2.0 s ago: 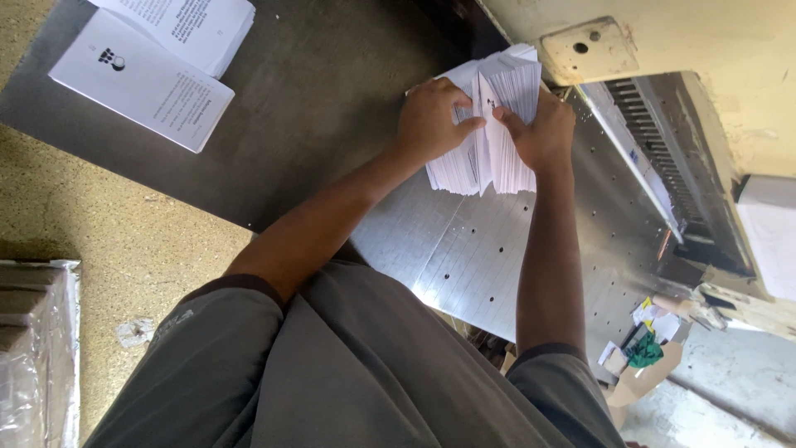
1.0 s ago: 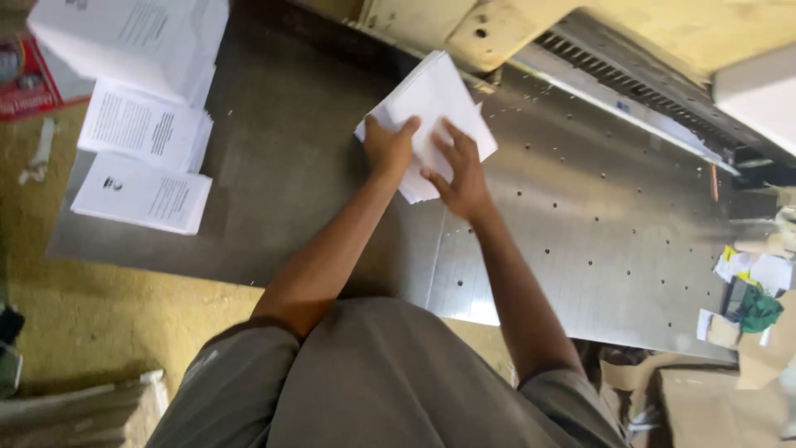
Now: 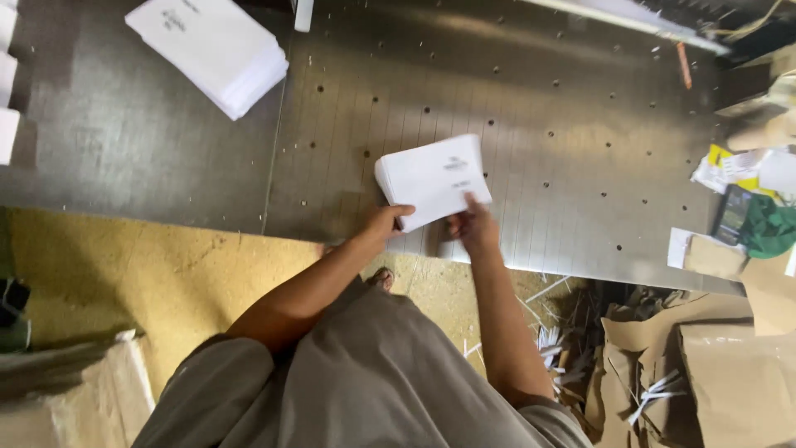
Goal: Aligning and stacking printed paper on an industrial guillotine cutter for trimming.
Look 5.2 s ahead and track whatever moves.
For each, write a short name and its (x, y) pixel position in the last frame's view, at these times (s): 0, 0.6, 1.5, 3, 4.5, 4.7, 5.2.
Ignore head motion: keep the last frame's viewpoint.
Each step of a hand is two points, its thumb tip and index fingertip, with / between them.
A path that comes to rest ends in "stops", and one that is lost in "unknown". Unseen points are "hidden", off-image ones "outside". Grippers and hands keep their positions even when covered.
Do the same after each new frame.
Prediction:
stack of printed sheets with title page: (433, 182) (453, 193) (500, 177) (506, 151) (526, 140) (548, 157) (528, 138)
left hand: (419, 211)/(401, 207) (453, 212)/(438, 218) (490, 195)/(454, 142) (495, 179)/(475, 137) (511, 179)/(490, 128) (527, 194)/(506, 134) (512, 172)/(489, 126)
right hand: (460, 197)/(463, 210) (454, 206)/(461, 216) (507, 181)/(516, 144) (515, 159)/(519, 148) (528, 164)/(529, 158) (538, 196)/(559, 148) (536, 151)/(535, 141)

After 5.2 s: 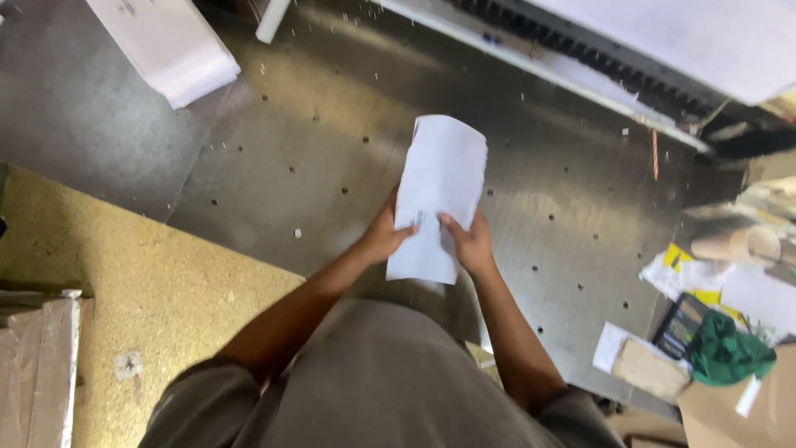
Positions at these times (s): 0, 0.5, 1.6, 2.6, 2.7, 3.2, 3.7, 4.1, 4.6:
stack of printed sheets with title page: (438, 197) (420, 245) (421, 235) (422, 245) (415, 241) (403, 232) (378, 208) (380, 207) (371, 208)
left hand: (418, 226)/(405, 175) (405, 268)/(376, 203) (393, 257)/(377, 199) (387, 261)/(373, 236) (384, 255)/(370, 238) (369, 246)/(357, 227) (352, 223)/(350, 199) (361, 216)/(347, 183) (355, 225)/(350, 185)
right hand: (438, 211)/(446, 201) (420, 270)/(458, 209) (417, 255)/(442, 228) (404, 252)/(394, 241) (393, 246)/(387, 241) (386, 236)/(370, 218) (382, 228)/(395, 201) (381, 218)/(371, 198) (379, 213)/(377, 189)

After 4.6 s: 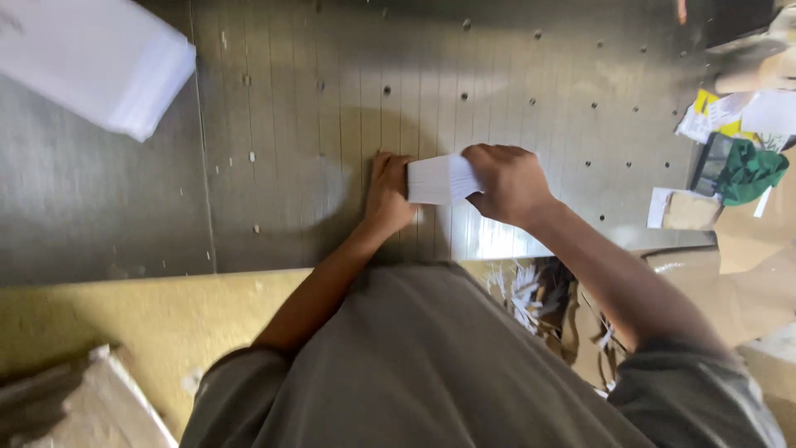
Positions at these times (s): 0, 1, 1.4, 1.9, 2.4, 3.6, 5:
stack of printed sheets with title page: (450, 178) outside outside outside outside outside outside
left hand: (418, 194)/(407, 156) (422, 38)/(388, 34) outside outside outside outside (312, 224)/(315, 249)
right hand: (477, 186)/(473, 163) (455, 53)/(457, 50) outside outside outside outside (638, 219)/(615, 243)

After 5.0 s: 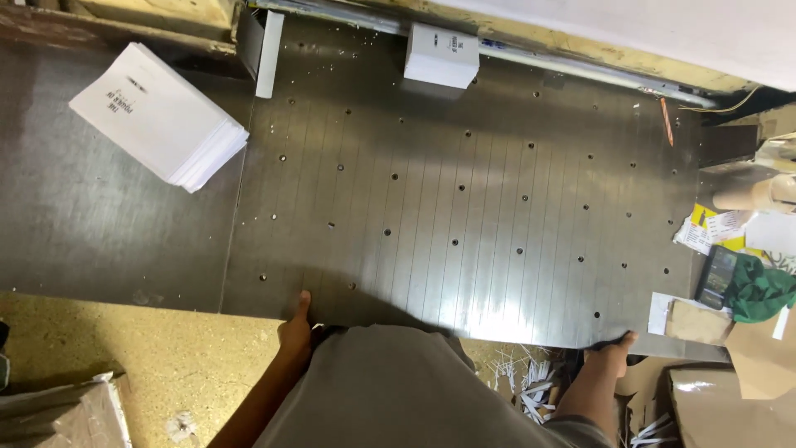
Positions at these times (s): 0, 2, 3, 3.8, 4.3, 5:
stack of printed sheets with title page: (443, 57) (443, 57) (346, 153) (243, 348) (142, 305) (181, 283)
left hand: (307, 291)/(308, 314) (267, 286)/(230, 320) (267, 288)/(237, 312) (225, 345)/(247, 336) (157, 317)/(117, 287) (155, 309)/(140, 279)
right hand: (636, 331)/(616, 354) (440, 147)/(444, 137) (375, 150)/(381, 129) (261, 342)/(240, 332) (181, 304)/(159, 286) (208, 289)/(197, 259)

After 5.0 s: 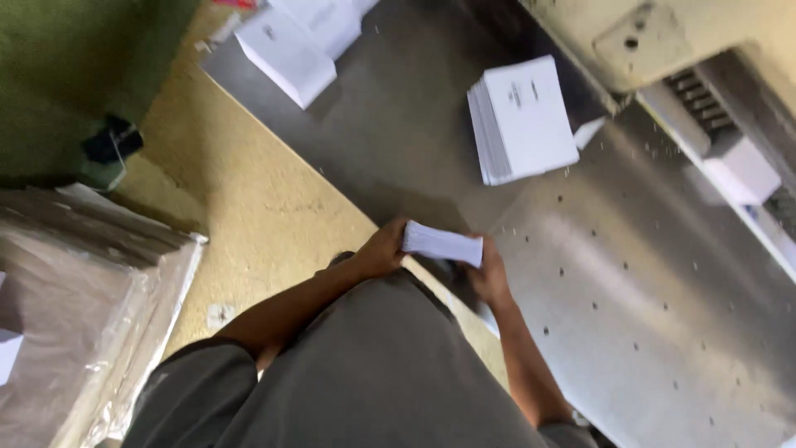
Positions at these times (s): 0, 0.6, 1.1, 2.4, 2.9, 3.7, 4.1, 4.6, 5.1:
stack of printed sheets with title page: (443, 244) (313, 21) outside stops
small stack of printed pages with black logo: (743, 171) (743, 171) (743, 171) (743, 171) (731, 192) (711, 229) (489, 179) (317, 124) (300, 53)
left hand: (412, 251)/(413, 220) (290, 18)/(285, 8) outside unknown
right hand: (461, 262)/(471, 235) (330, 35)/(351, 43) (329, 14)/(347, 33) (647, 253)/(635, 242) (750, 194)/(742, 202) (703, 239)/(710, 258) (498, 208)/(515, 190) (348, 132)/(357, 124) (298, 45)/(322, 73)

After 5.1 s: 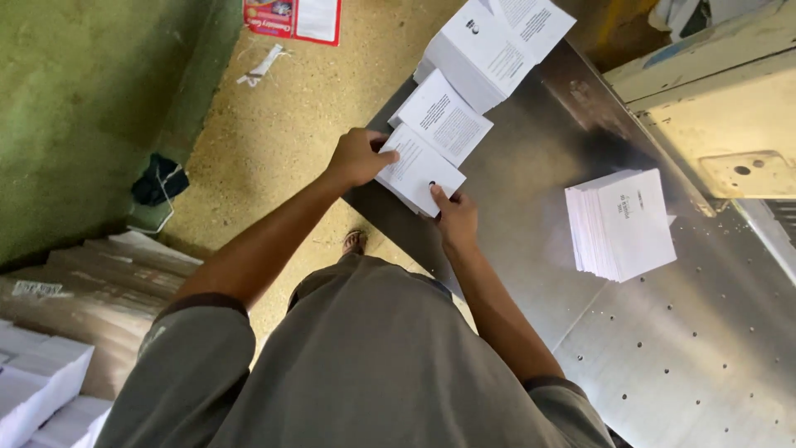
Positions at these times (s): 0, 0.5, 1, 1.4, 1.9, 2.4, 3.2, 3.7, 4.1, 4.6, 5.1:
small stack of printed pages with black logo: (419, 171) (419, 169) (435, 184) (435, 184) (435, 184) (435, 184) (435, 184) (435, 184) (435, 184) (435, 184) hidden
stack of printed sheets with title page: (628, 225) (628, 225) (628, 225) (628, 225) (639, 222) (642, 214) (649, 220) (645, 218) (680, 292) (724, 417) outside
left hand: (402, 153)/(389, 136) (459, 142)/(418, 141) (440, 148)/(426, 134) (568, 251)/(572, 223) (590, 282)/(599, 254) (599, 278)/(606, 248) (604, 273)/(604, 244) (657, 235)/(605, 221) (672, 311)/(640, 271) (713, 422)/(692, 398) outside/(786, 428)
right hand: (431, 178)/(440, 188) (448, 151)/(427, 164) (578, 247)/(584, 240) (590, 289)/(635, 232) (600, 276)/(632, 239) (631, 272)/(645, 228) (637, 272)/(660, 231) (618, 280)/(655, 254) (711, 322)/(677, 300) (697, 422)/(683, 425) outside

